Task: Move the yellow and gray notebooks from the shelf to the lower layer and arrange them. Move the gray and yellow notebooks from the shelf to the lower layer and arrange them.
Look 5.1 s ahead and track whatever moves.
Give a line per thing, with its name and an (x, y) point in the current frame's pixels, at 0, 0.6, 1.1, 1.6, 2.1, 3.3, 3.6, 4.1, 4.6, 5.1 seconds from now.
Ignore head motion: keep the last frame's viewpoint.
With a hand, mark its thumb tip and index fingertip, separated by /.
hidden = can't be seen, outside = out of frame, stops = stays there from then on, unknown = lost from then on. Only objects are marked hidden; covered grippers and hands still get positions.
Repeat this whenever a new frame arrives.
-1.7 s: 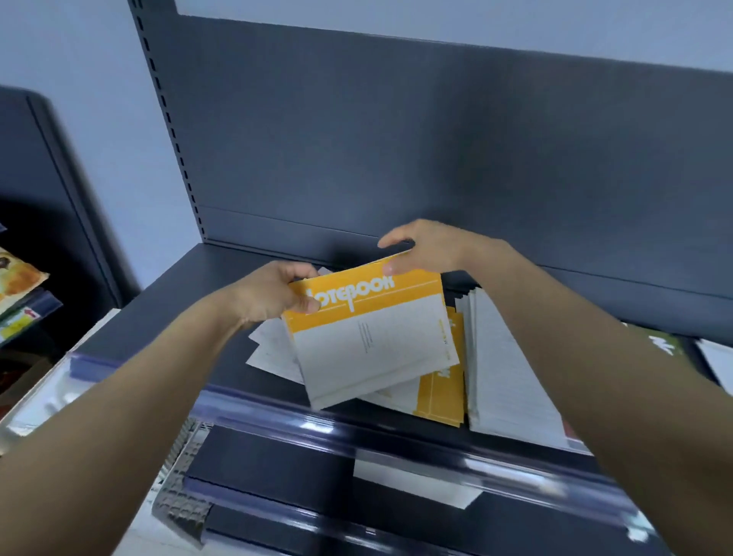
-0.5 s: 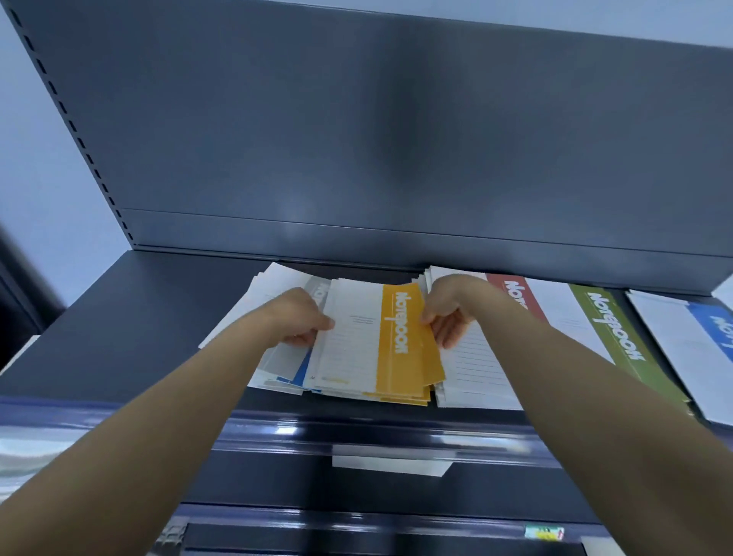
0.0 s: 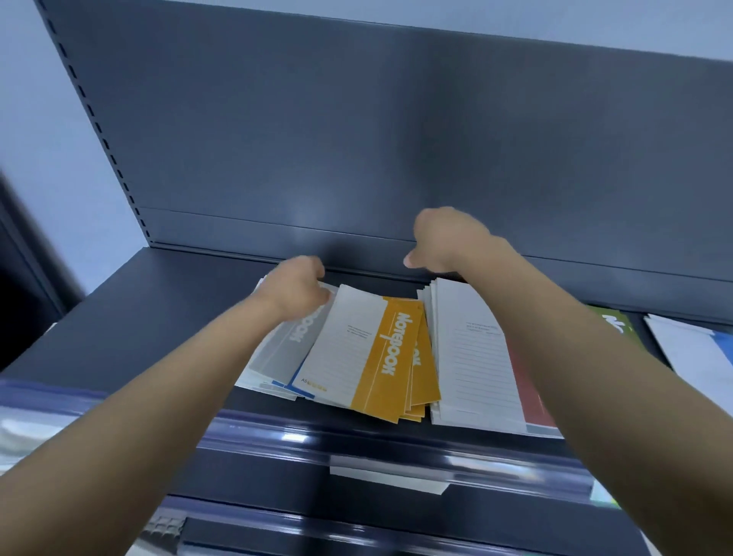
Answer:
left hand: (327, 291)/(321, 279) (26, 222)/outside unknown
right hand: (413, 257)/(430, 256) (176, 157)/(188, 146) unknown

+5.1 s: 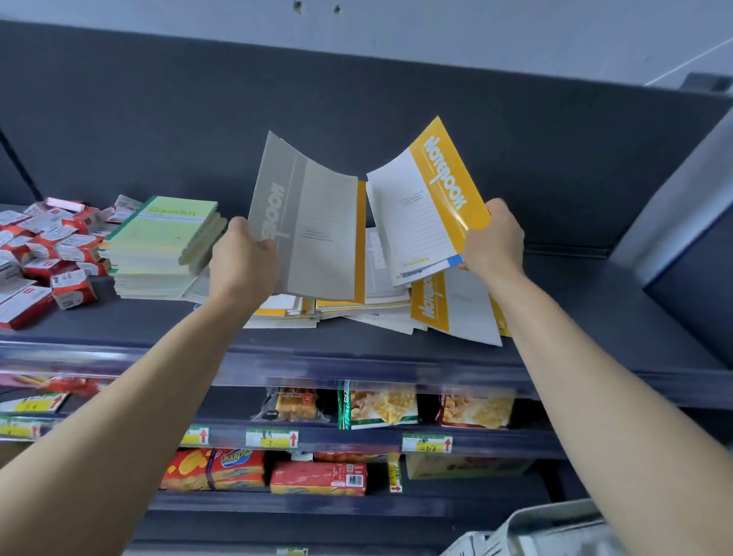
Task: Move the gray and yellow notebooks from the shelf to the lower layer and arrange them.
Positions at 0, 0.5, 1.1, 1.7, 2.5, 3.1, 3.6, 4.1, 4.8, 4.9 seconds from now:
gray and white notebook: (307, 226) (389, 230) outside hidden hidden hidden hidden hidden hidden hidden
yellow and white notebook: (360, 243) (457, 261) outside hidden hidden hidden hidden hidden hidden hidden
yellow and white notebook: (426, 201) (556, 232) hidden hidden hidden hidden hidden hidden hidden hidden
blue and white notebook: (429, 269) (522, 324) hidden hidden hidden hidden hidden hidden hidden hidden
left hand: (257, 238)/(257, 234) (339, 238)/(340, 237) (664, 518)/(656, 500) unknown
right hand: (485, 230)/(474, 223) (641, 300)/(629, 280) unknown

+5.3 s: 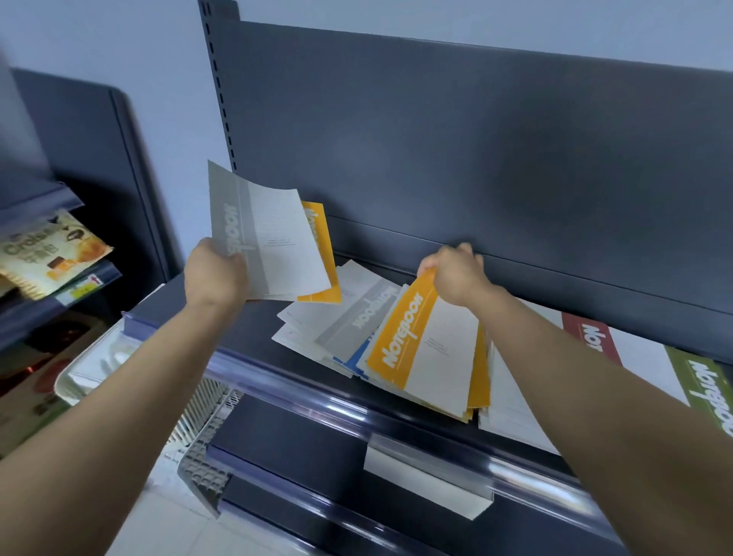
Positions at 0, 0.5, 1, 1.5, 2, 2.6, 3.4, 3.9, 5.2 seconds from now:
gray and white notebook: (266, 238) (222, 237) (236, 242) (244, 242) (299, 243) (308, 245) (333, 254) (371, 252) (343, 267)
yellow and white notebook: (323, 250) (284, 246) (298, 257) (302, 260) (351, 267) (361, 273) (384, 281) (419, 286) (394, 306)
yellow and white notebook: (426, 344) (348, 315) (337, 321) (330, 326) (426, 351) (425, 354) (453, 347) (479, 315) (427, 360)
blue and white notebook: (453, 324) (404, 299) (361, 277) (348, 309) (334, 340) stops
left hand: (227, 253)/(231, 258) (184, 257)/(187, 258) (196, 252)/(199, 250) (201, 251)/(201, 247) (259, 248)/(264, 247) (268, 252)/(273, 247) (294, 258)/(300, 252) (334, 256)/(339, 252) (308, 263)/(315, 259)
right hand: (452, 270)/(413, 274) (386, 248)/(354, 251) (372, 287)/(386, 287) (385, 307)/(401, 292) (487, 302)/(488, 301) (463, 320)/(474, 324) (516, 290)/(514, 297) (554, 308)/(559, 307) (444, 355)/(476, 355)

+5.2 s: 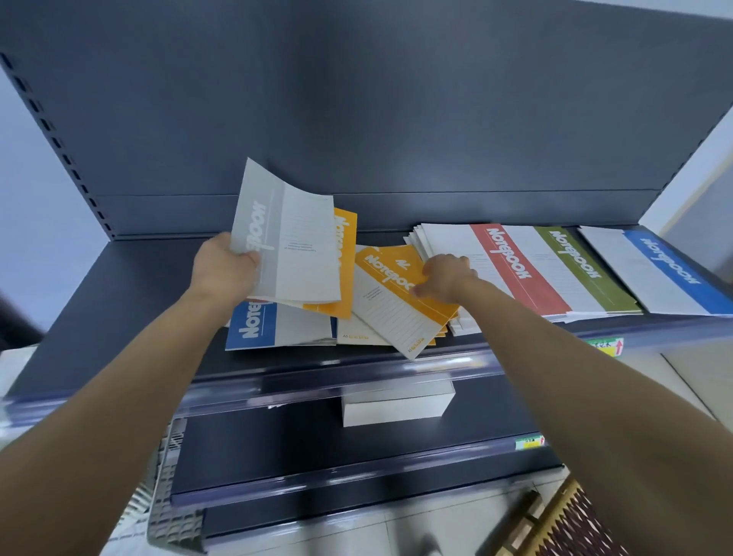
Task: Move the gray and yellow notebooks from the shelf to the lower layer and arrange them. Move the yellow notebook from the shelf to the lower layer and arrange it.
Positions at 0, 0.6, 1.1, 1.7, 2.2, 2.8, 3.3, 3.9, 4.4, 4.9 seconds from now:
gray and white notebook: (286, 241) (285, 232) (284, 244) (293, 288) (312, 245) (286, 291) (287, 301) stops
yellow and white notebook: (345, 264) (351, 241) (406, 287) (401, 293) stops
yellow and white notebook: (401, 298) (409, 338) stops
left hand: (250, 248)/(251, 242) (248, 243)/(259, 237) (250, 255)/(261, 256) (253, 274)/(260, 274) (227, 240)/(216, 221) (226, 268)/(227, 252) (282, 156)/(284, 135) (382, 105)/(383, 81) (442, 70)/(440, 47) (432, 70)/(426, 50)
right hand: (404, 290)/(427, 281) (383, 237)/(379, 232) (438, 247)/(432, 245) (335, 222)/(312, 191) (355, 229)/(349, 230) (334, 259)/(343, 266) (373, 168)/(382, 163) (453, 132)/(456, 115) (499, 105)/(513, 93) (495, 97)/(514, 86)

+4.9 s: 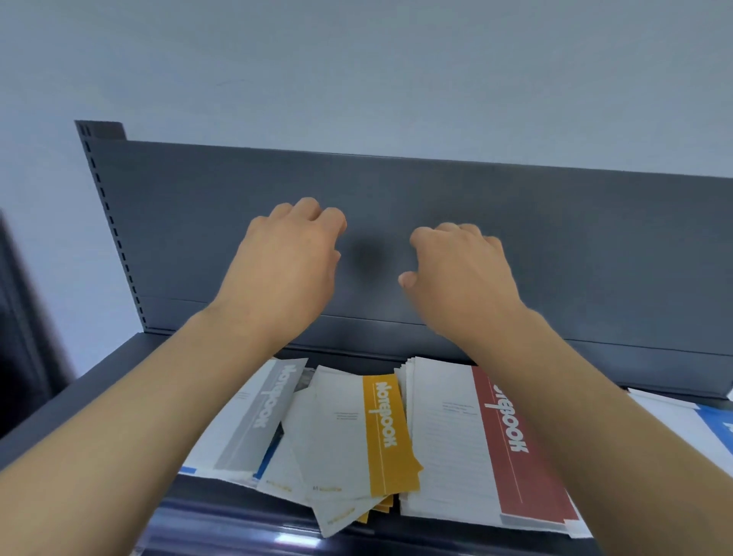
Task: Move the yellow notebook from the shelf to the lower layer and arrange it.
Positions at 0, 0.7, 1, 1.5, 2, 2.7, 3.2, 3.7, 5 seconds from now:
left hand: (329, 240)/(333, 223) (22, 302)/(37, 279) outside unknown
right hand: (410, 262)/(421, 255) (182, 275)/(181, 264) outside unknown

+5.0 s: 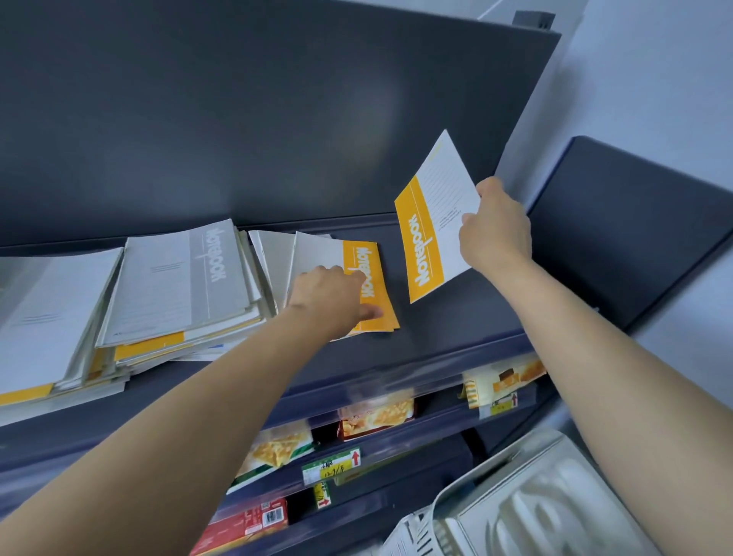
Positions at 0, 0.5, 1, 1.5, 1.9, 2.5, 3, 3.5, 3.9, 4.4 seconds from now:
yellow and white notebook: (436, 218) (432, 212) (458, 193) (620, 381) hidden hidden hidden hidden hidden hidden
yellow and white notebook: (341, 279) (335, 278) (348, 215) (359, 403) hidden hidden hidden hidden hidden hidden
left hand: (382, 307)/(353, 277) (389, 309)/(368, 308) (314, 230)/(322, 220) (328, 345)/(351, 337) outside unknown
right hand: (472, 213)/(478, 197) (464, 206)/(472, 185) (500, 194)/(514, 158) outside unknown

